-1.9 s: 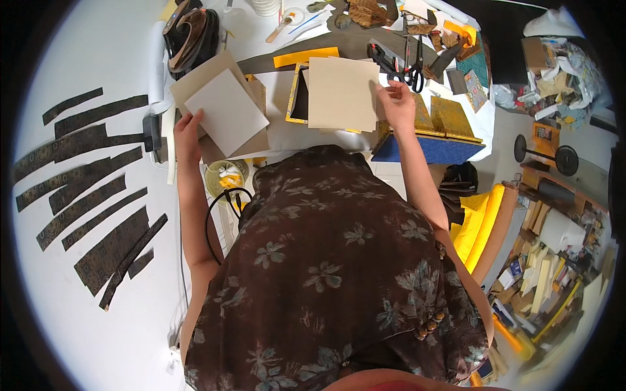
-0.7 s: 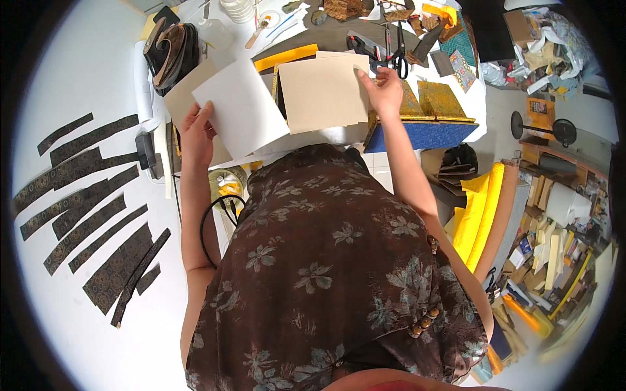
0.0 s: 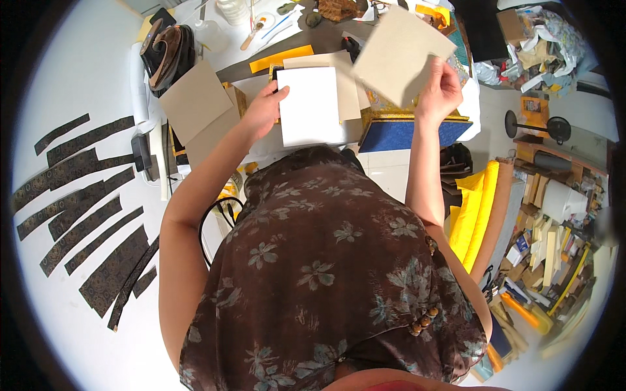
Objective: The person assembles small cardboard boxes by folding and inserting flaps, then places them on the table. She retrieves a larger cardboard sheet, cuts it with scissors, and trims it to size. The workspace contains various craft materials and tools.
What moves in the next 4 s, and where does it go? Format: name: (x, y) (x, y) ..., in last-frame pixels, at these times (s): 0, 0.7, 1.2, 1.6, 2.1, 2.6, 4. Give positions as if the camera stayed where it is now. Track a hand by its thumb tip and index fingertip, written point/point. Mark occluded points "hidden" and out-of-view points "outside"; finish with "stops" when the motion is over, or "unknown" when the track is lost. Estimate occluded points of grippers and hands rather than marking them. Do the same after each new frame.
white square card: (308, 106) (288, 101) (286, 74) (287, 93) (283, 102) (194, 103) (198, 122)
small beige cardboard panel: (402, 57) (324, 97) (320, 95) (319, 95) (320, 96) (352, 79) (330, 89)
pair of long cardboard panels: (201, 112) (201, 112) (201, 112) (201, 112) (201, 112) (201, 112) (220, 100)
left hand: (289, 87)/(296, 84) (293, 75)/(306, 72) (298, 79)/(306, 69) (297, 80)/(307, 69) (290, 79)/(299, 73) (165, 107)/(170, 100) (183, 123)/(177, 120)
right hand: (431, 61)/(425, 61) (348, 76)/(349, 79) (340, 76)/(346, 79) (338, 75)/(350, 85) (341, 75)/(344, 86) (373, 60)/(369, 64) (235, 108)/(237, 92)

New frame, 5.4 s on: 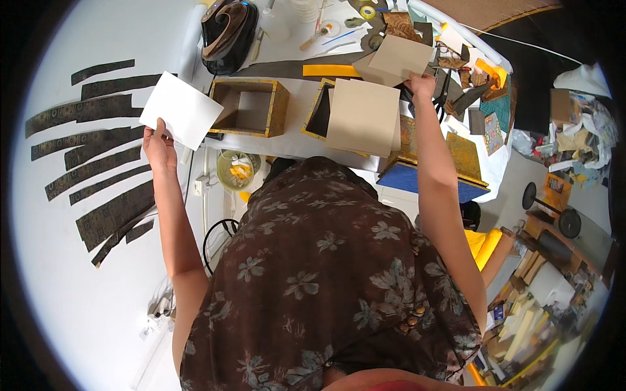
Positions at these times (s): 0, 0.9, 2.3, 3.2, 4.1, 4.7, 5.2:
white square card: (181, 110) (163, 97) (118, 111) (143, 110) (155, 97) (162, 93) (168, 93)
pair of long cardboard panels: (396, 61) (248, 39) (182, 113) (184, 82) (225, 106) (240, 123) (243, 128)
left hand: (158, 120)/(156, 116) (145, 96)/(145, 86) (108, 121)/(108, 118) (139, 110)/(137, 106) (144, 108)/(147, 101) (149, 104)/(152, 96) (156, 104)/(158, 97)
right hand: (408, 70)/(414, 73) (304, 37)/(319, 33) (257, 111)/(259, 108) (262, 95)/(262, 91) (254, 111)/(249, 107) (258, 134)/(264, 126) (252, 146)/(259, 134)

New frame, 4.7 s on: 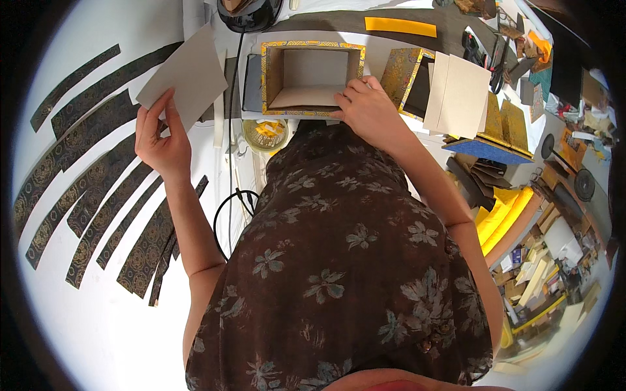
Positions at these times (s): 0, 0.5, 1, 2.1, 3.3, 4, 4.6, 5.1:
white square card: (186, 81) (199, 79) (299, 73) (281, 72) (274, 75) hidden hidden hidden
small beige cardboard panel: (464, 97) (464, 97) (464, 97) (464, 97) (464, 97) (462, 101) (526, 115) (478, 104)
long beige cardboard panel: (431, 83) (431, 83) hidden hidden hidden (426, 67) (421, 50) (423, 77)
left hand: (168, 101)/(171, 89) (181, 100)/(182, 90) (253, 76)/(259, 67) (273, 82)/(273, 73) (274, 84)/(260, 67) (437, 84)/(434, 76) (407, 61)/(400, 40) (433, 83)/(434, 68)
right hand: (338, 114)/(343, 102) (322, 124)/(327, 107) (336, 79)/(341, 68) (277, 93)/(286, 57) (399, 84)/(406, 63) (469, 113)/(481, 109) (528, 126)/(531, 123) (494, 109)/(500, 102)

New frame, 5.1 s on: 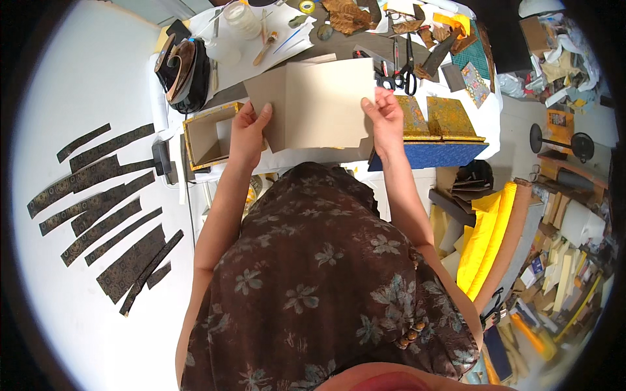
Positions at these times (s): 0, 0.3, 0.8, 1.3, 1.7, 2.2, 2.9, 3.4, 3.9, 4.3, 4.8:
small beige cardboard panel: (331, 104) (411, 77) (401, 95) (392, 91) (396, 96) (402, 101) (403, 101) (399, 101) (358, 103) (412, 99) (407, 98)
long beige cardboard panel: (269, 106) (290, 104) (306, 123) (308, 131) (303, 136) (304, 122) (310, 139) (324, 141) hidden hidden hidden
long beige cardboard panel: hidden (374, 61) (366, 74) (355, 75) (360, 77) (368, 81) (368, 80) (363, 81) (310, 102) (305, 104) (310, 124)
left hand: (269, 107)/(271, 95) (257, 110)/(260, 100) (278, 126)/(280, 117) (280, 135)/(280, 127) (276, 136)/(278, 119) (284, 131)/(289, 119) (298, 144)/(304, 130) (312, 152)/(320, 142) (298, 86)/(294, 72) (261, 108)/(266, 101) (263, 118)/(276, 114)
right hand: (364, 101)/(369, 91) (427, 96)/(433, 90) (417, 111)/(422, 105) (408, 108)/(413, 100) (411, 112)/(416, 104) (417, 117)/(422, 111) (417, 119)/(422, 112) (414, 116)/(419, 110) (378, 109)/(382, 105) (425, 119)/(429, 115) (421, 115)/(425, 112)

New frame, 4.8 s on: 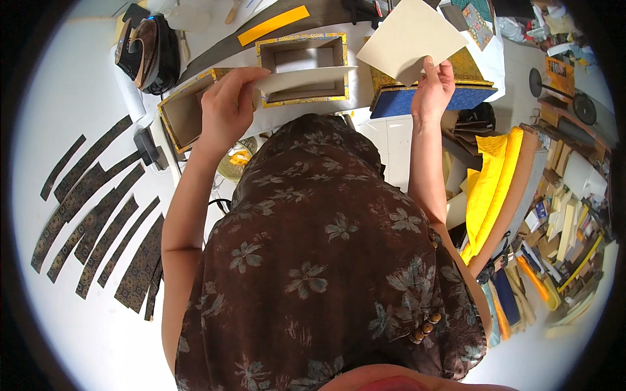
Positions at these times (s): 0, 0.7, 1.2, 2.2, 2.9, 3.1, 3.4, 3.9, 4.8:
small beige cardboard panel: (411, 41) (406, 44) (377, 37) (332, 59) (335, 57) (335, 59) (334, 60) (340, 63) hidden
long beige cardboard panel: (303, 79) (316, 92) (313, 91) hidden hidden hidden hidden hidden hidden
left hand: (246, 81)/(261, 74) (306, 105)/(313, 92) (302, 106)/(316, 95) (322, 104)/(329, 78) (319, 103)/(317, 95) (318, 103)/(317, 96) (317, 102)/(315, 97) (322, 104)/(319, 98) (311, 94)/(309, 83)
right hand: (428, 59)/(432, 56) (421, 63)/(428, 58) (394, 59)/(394, 59) (339, 79)/(352, 79) (337, 74)/(343, 77) (337, 74)/(345, 74) (335, 66)/(354, 54) (343, 68)/(357, 59) (327, 52)/(333, 45)

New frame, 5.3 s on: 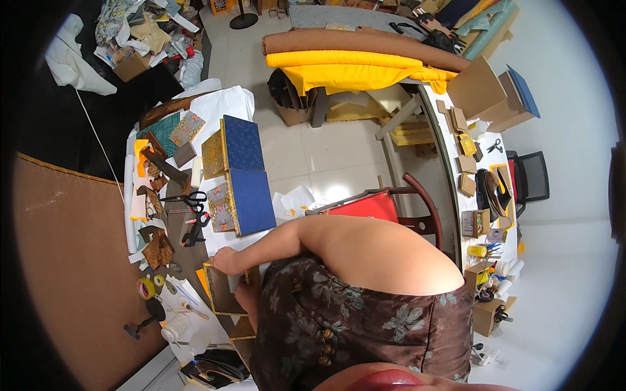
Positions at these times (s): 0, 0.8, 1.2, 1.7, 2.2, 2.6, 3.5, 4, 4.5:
left hand: (254, 272)/(246, 274) (253, 278)/(244, 281) (253, 277)/(247, 281) (260, 280)/(249, 275) (262, 280)/(242, 266) stops
right hand: (221, 264)/(216, 259) (221, 275)/(218, 273) (224, 272)/(219, 268) (232, 271)/(223, 261) (221, 223)/(215, 212) (231, 220)/(234, 215) (225, 182)/(227, 177) (225, 179)/(229, 177) (220, 243)/(212, 231)

